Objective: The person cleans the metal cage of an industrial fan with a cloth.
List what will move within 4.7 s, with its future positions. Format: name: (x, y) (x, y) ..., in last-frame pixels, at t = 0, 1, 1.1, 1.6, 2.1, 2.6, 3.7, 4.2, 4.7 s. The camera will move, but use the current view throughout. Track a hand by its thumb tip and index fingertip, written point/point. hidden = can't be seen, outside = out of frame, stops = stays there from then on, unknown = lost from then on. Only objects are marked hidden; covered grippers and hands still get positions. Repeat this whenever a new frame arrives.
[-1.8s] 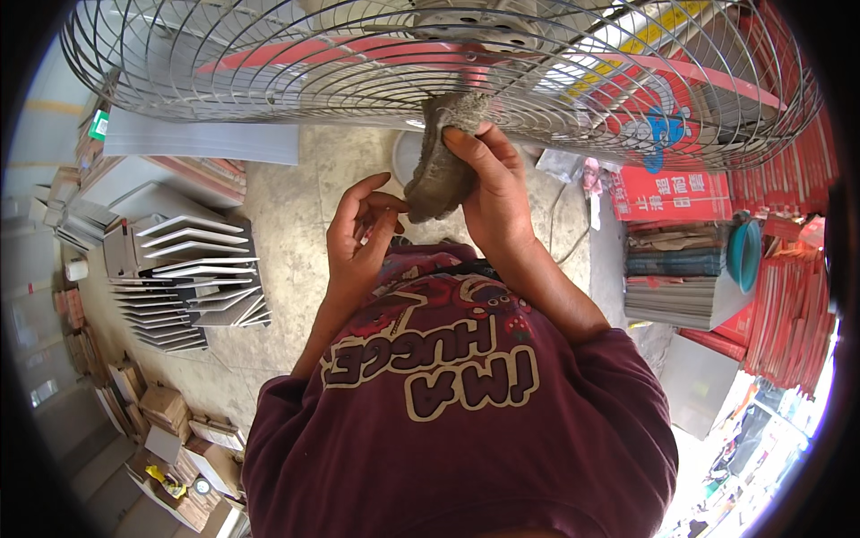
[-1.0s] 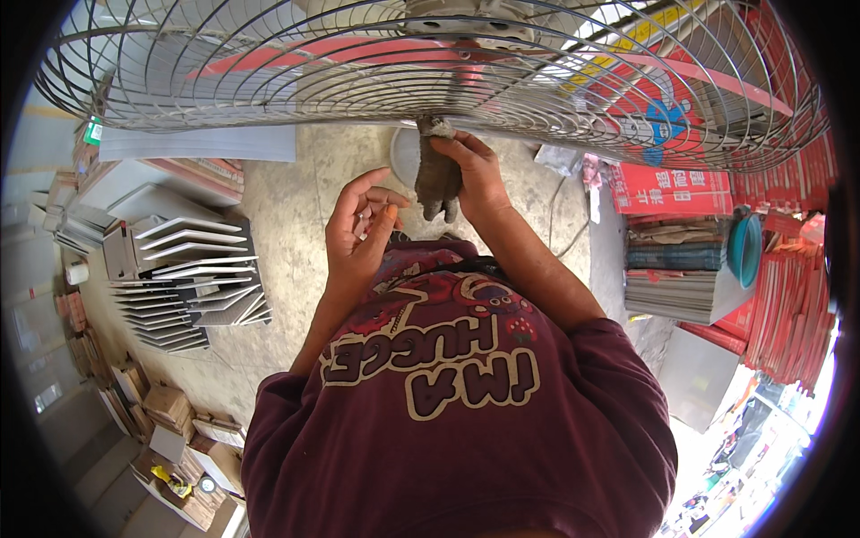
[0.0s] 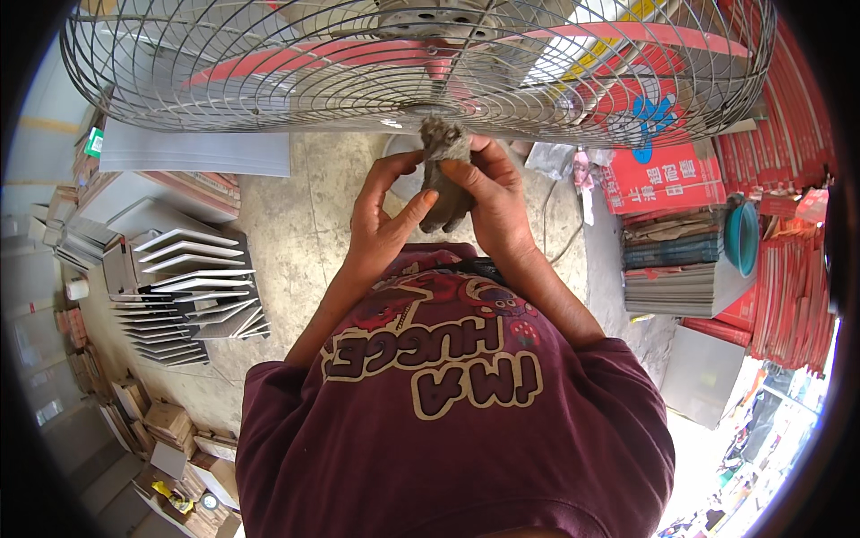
dirty grey cleaning cloth: (443, 178) (403, 148) (407, 148) (476, 166) (384, 163) (425, 163) (352, 157) (465, 158) (477, 185)
left hand: (434, 196)/(420, 161) (387, 129)/(390, 127) (391, 125)/(394, 123) (468, 135)/(472, 138) (370, 135)/(378, 135) (413, 135)/(417, 136) (318, 135)/(331, 119) (453, 144)/(457, 142) (475, 197)/(470, 182)
right hand: (453, 164)/(458, 142) (497, 188)/(488, 168) (499, 189)/(489, 171) (515, 202)/(506, 188) (503, 200)/(493, 186) (506, 203)/(495, 188) unknown

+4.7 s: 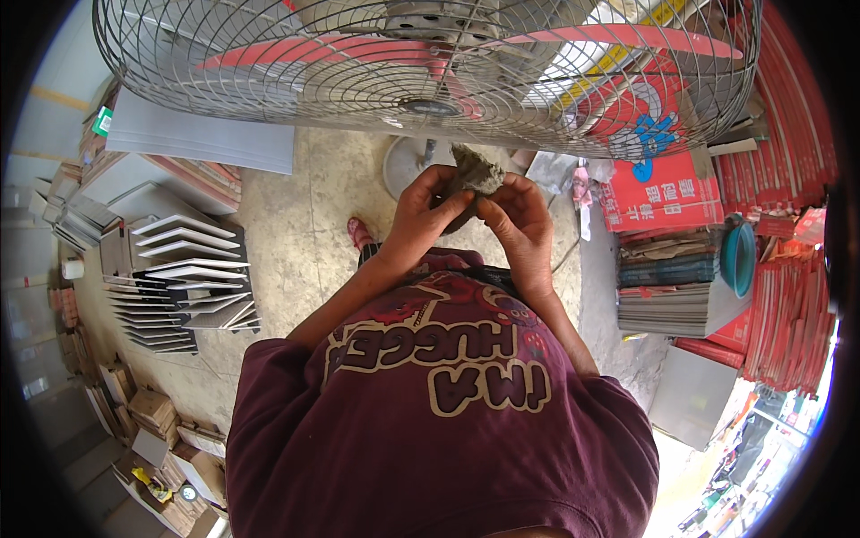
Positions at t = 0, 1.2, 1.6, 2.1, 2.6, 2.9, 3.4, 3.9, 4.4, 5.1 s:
dirty grey cleaning cloth: (472, 183) (480, 201) (473, 203) (470, 206) (475, 205) (473, 204) (469, 202) (471, 199) (470, 202) (469, 210)
left hand: (469, 194)/(465, 180) (469, 199)/(468, 188) (461, 198)/(463, 189) (460, 198)/(462, 189) (468, 206)/(467, 191) (460, 198)/(464, 186) (458, 194)/(458, 186) (462, 200)/(457, 185) (461, 203)/(458, 188) (459, 210)/(460, 195)
right hand: (486, 207)/(498, 182) (492, 218)/(502, 193) (489, 223)/(501, 208) (489, 228)/(494, 211) (492, 231)/(500, 209) (494, 231)/(505, 211) (496, 229)/(503, 208) (494, 228)/(496, 205) (485, 232)/(490, 207) (484, 238)/(491, 214)

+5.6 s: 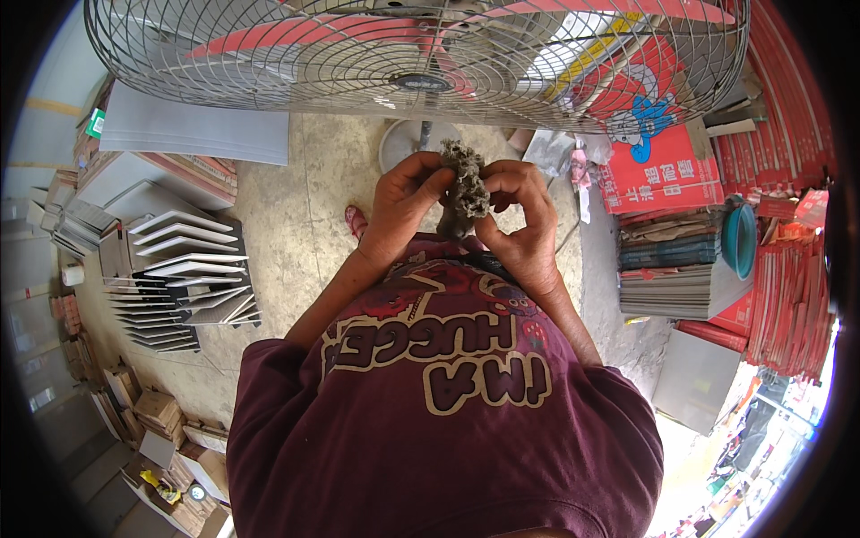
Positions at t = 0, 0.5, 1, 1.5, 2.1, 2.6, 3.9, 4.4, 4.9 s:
right hand: (485, 211)/(489, 186) (480, 210)/(492, 179) (478, 209)/(488, 179) (488, 208)/(497, 183) (482, 204)/(493, 168) (482, 208)/(488, 179) (489, 206)/(500, 173) (487, 208)/(493, 174) (488, 209)/(492, 175)

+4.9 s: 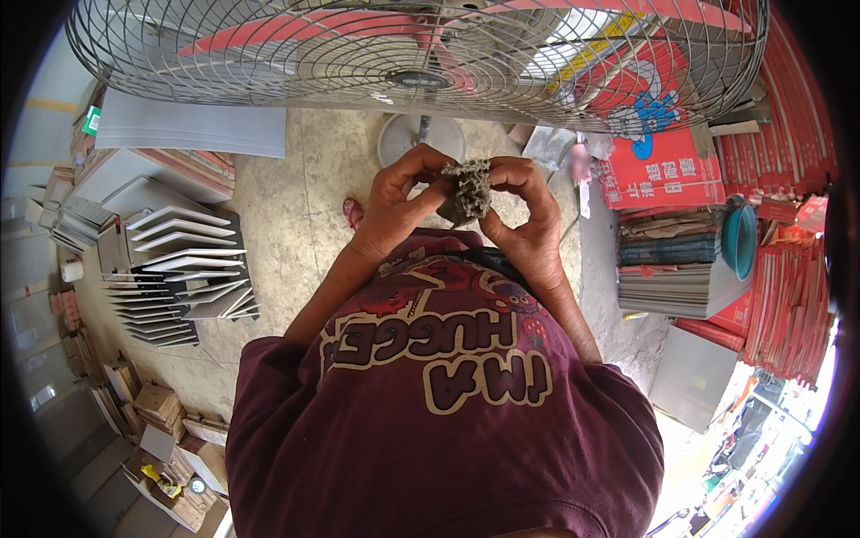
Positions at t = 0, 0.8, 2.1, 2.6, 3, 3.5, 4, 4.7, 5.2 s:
dirty grey cleaning cloth: (466, 190) (465, 186) (458, 185) (474, 138) (486, 156) (481, 152) (486, 142) (488, 144) (509, 147)
left hand: (447, 188)/(453, 172) (451, 194)/(458, 159) (453, 189)/(446, 144) (444, 169)/(439, 127) (449, 176)/(441, 134) (451, 181)/(446, 142) (463, 202)/(455, 151) (465, 199)/(463, 172) (469, 204)/(469, 176)
right hand: (487, 213)/(492, 179) (478, 208)/(485, 177) (455, 210)/(459, 175) (473, 121)/(462, 116) (510, 114)/(487, 113) (500, 124)/(474, 128) (505, 98)/(476, 102) (509, 113)/(486, 112) (535, 103)/(504, 99)

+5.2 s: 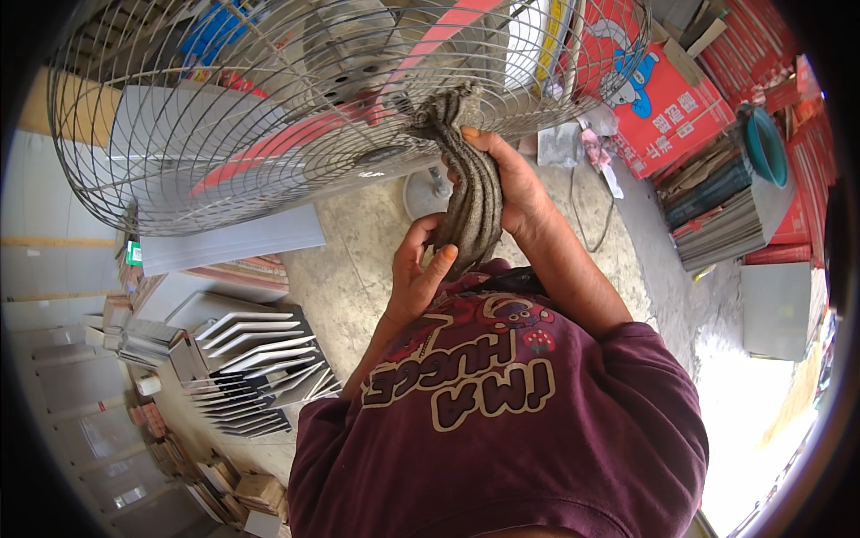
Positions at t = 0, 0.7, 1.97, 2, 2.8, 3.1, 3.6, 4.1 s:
dirty grey cleaning cloth: (470, 182) (464, 186) (478, 171) (479, 165) (510, 186) (488, 159) (529, 175) (508, 170)
left hand: (453, 246)/(452, 219) (461, 249)/(460, 229) (468, 259)/(465, 234) (467, 260)/(465, 233) (471, 256)/(471, 238) stops
right hand: (475, 133)/(449, 142) (468, 146)/(447, 156) (487, 118)/(456, 136) (488, 112)/(455, 129) (526, 132)/(500, 134) (497, 105)/(459, 120) (546, 111)/(521, 120) (524, 129)/(488, 134)

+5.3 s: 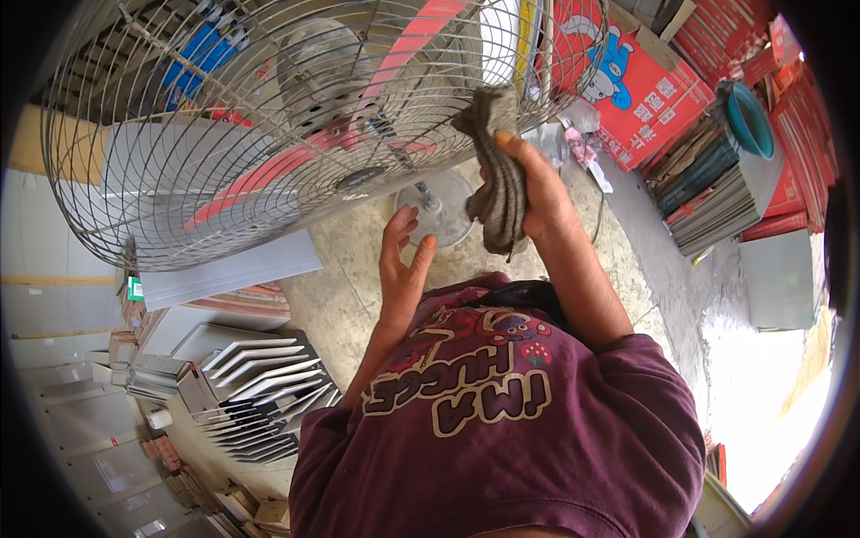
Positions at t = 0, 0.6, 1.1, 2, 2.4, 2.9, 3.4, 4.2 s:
dirty grey cleaning cloth: (499, 172) (416, 209) (425, 238) (409, 236) (405, 161) (506, 159) (498, 171) (505, 136)
left hand: (431, 238)/(408, 207) (418, 225)/(397, 184) (409, 242)/(409, 185) (357, 218)/(378, 194) (419, 236)/(428, 217) (435, 243)/(449, 225) stops
right hand: (507, 139)/(487, 144) (431, 232)/(433, 191) (450, 209)/(411, 235) (406, 215)/(382, 223) (402, 108)/(374, 132) (522, 111)/(491, 117) (510, 135)/(479, 144) (521, 83)/(484, 94)

